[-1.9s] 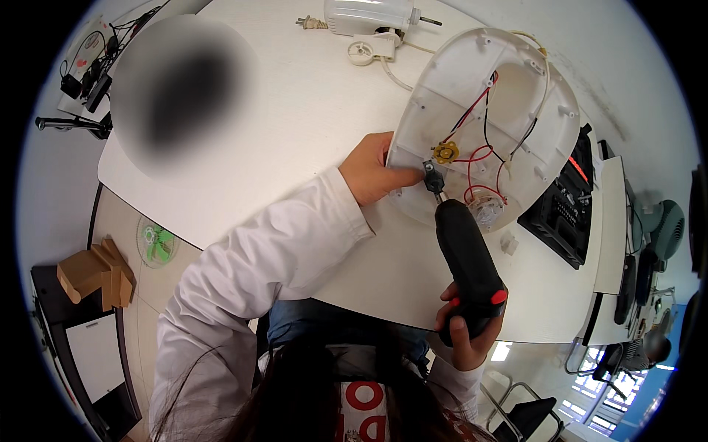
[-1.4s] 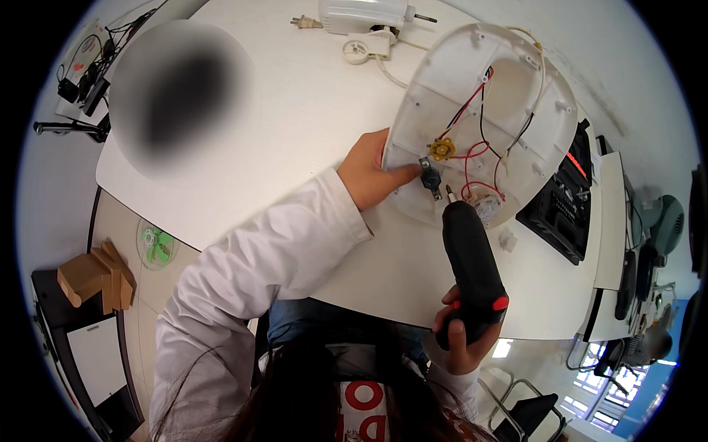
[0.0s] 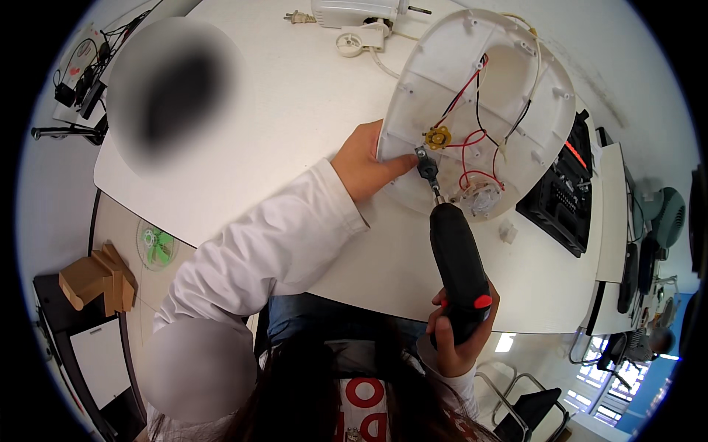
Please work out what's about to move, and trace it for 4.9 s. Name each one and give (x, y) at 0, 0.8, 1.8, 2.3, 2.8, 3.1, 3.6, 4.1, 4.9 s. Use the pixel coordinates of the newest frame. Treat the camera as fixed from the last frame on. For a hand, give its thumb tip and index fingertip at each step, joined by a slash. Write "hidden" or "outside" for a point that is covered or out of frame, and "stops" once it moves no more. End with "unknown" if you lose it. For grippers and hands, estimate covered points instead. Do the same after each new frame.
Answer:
left hand: (414, 166)/(421, 141) (416, 161)/(421, 143) (412, 164)/(417, 156) (414, 162)/(419, 152) stops

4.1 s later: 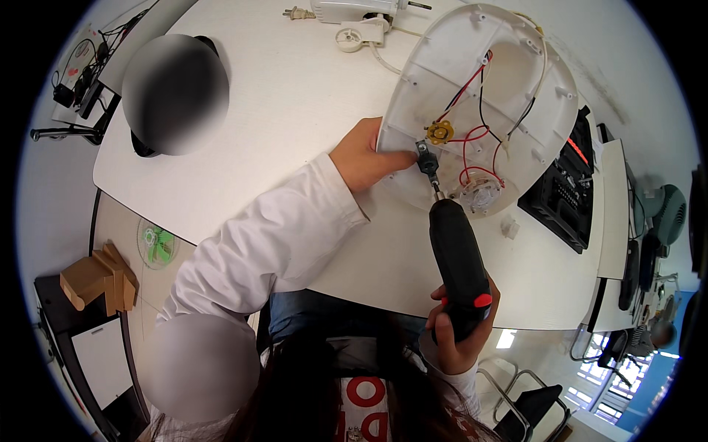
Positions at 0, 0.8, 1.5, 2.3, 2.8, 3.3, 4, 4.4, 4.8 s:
right hand: (439, 312)/(475, 266) (437, 314)/(473, 265) (436, 313)/(472, 264) (434, 314)/(471, 265) (428, 314)/(467, 267) (425, 313)/(467, 267) (438, 310)/(478, 281) (445, 302)/(489, 267) (433, 305)/(485, 266)

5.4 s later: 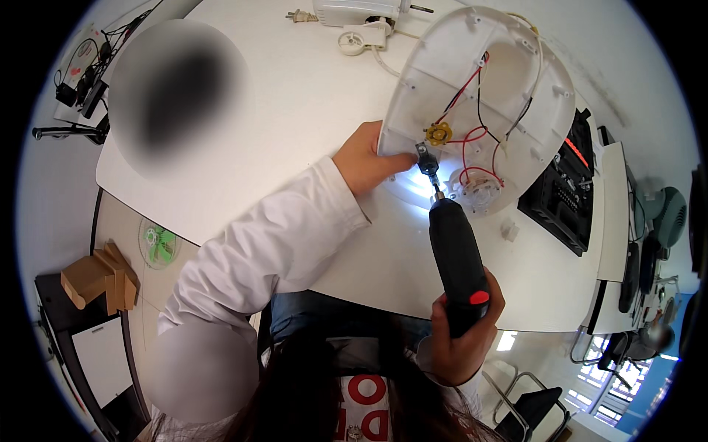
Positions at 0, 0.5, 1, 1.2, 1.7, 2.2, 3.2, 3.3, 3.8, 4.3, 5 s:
black and red electric screwdriver: (457, 259) (455, 260) (463, 256) (464, 258) (464, 259) (464, 260) (471, 262) (470, 262) (467, 265) (464, 240) (469, 223)
right hand: (429, 305)/(483, 268) (423, 307)/(479, 270) (438, 301)/(490, 261) (443, 304)/(490, 262) (442, 305)/(493, 263) (443, 306)/(493, 263) (441, 309)/(496, 270) (441, 309)/(496, 270) (439, 309)/(492, 272) (434, 294)/(492, 248) (436, 279)/(497, 234)

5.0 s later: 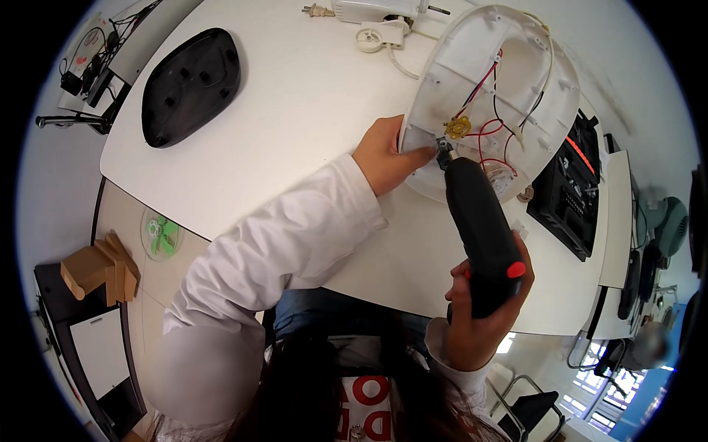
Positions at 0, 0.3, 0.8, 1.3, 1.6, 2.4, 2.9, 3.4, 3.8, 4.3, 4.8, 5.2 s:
black and red electric screwdriver: (482, 224) (479, 224) (477, 223) (476, 220) (473, 221) (474, 224) (476, 225) (479, 227) (480, 229) (485, 235) (549, 299) (537, 286)
right hand: (449, 279)/(509, 236) (447, 277)/(508, 235) (444, 277)/(505, 237) (452, 275)/(509, 232) (445, 281)/(507, 233) (450, 284)/(509, 234) (444, 285)/(512, 238) (448, 283)/(512, 239) (448, 285)/(512, 241) (456, 289)/(517, 247) (528, 331)/(565, 311) (514, 321)/(546, 297)

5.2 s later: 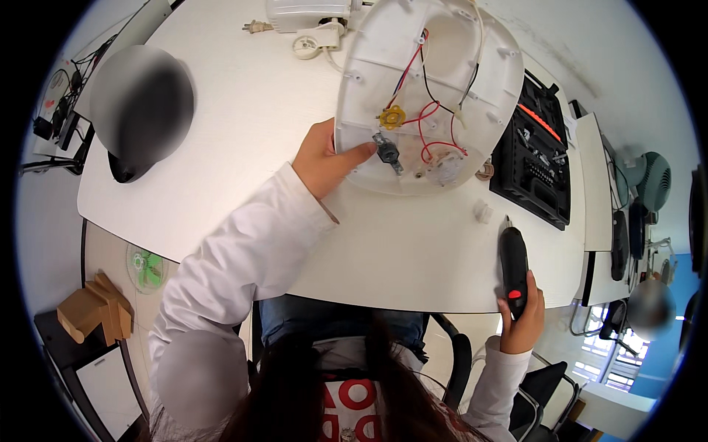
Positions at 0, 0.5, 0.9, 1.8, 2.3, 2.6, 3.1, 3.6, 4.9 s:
dark gray switch bracket: (388, 152) (388, 152) (388, 152) (389, 147) (386, 152) (381, 184) stops
yellow rotary switch with wires: (392, 116) (392, 116) (392, 116) (392, 116) (392, 116) (392, 116) (392, 116) (392, 116) (395, 156)
small metal screw: hidden hidden hidden (386, 134) (389, 142) (435, 167) (464, 209) hidden hidden
right hand: (498, 303)/(527, 273) (465, 254)/(485, 231) (405, 186)/(411, 169) (393, 150)/(399, 135) (401, 155)/(405, 145) (441, 180)/(449, 171) (464, 215)/(468, 204) (415, 131)/(416, 113) (415, 160)/(416, 152)

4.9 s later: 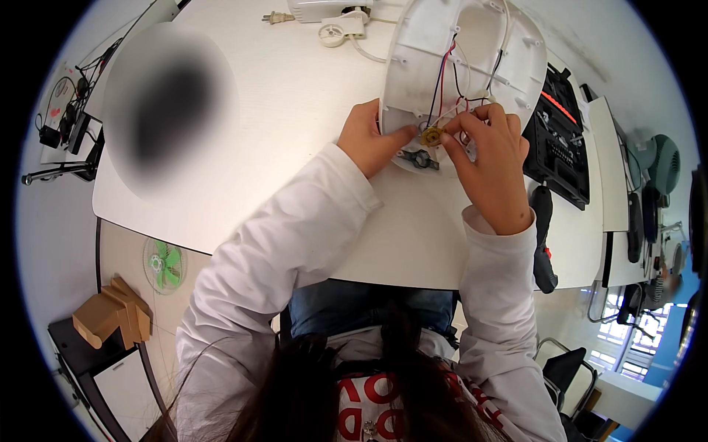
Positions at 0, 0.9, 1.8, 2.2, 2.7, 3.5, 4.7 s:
yellow rotary switch with wires: (431, 136) (431, 134) (440, 145) (444, 148) (447, 143) (442, 138) (454, 130)
left hand: (415, 132)/(414, 116) (423, 143)/(417, 121) (412, 138)/(417, 126) (418, 139)/(423, 126) stops
right hand: (448, 141)/(449, 133) (446, 140)/(447, 133) (456, 150)/(456, 139) (460, 152)/(462, 141) (460, 151)/(464, 140) (457, 142)/(459, 135) (462, 138)/(473, 127)

